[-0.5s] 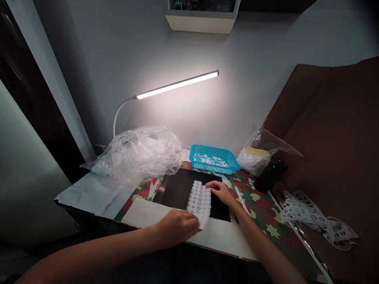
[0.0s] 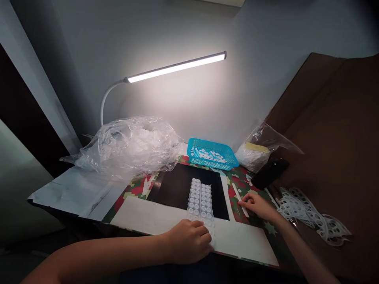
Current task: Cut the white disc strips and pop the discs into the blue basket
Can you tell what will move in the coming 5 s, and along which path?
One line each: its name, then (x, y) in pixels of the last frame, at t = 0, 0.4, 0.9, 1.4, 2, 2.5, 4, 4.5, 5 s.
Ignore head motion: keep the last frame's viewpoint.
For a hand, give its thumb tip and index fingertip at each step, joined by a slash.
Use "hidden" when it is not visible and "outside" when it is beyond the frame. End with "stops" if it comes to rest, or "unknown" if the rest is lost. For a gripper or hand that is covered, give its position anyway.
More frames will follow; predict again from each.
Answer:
white plastic disc strip sheet: (200, 213) (201, 212) (202, 198) (202, 200) (202, 200) (202, 201) (201, 199) (202, 201) (203, 203)
white craft knife: (240, 200) (221, 187) (218, 180) (213, 189) (210, 191) (221, 185) (223, 182) (216, 191) (210, 188)
left hand: (212, 251)/(204, 244) (208, 225)/(206, 217) (202, 211)/(206, 199) (202, 211)/(205, 194) stops
right hand: (238, 200)/(246, 203) (220, 187)/(224, 192) (206, 176)/(209, 179) (204, 187)/(200, 186) (203, 187)/(196, 183) (208, 183)/(207, 185) (211, 180)/(211, 184) (205, 189)/(202, 190) (204, 183)/(199, 182)

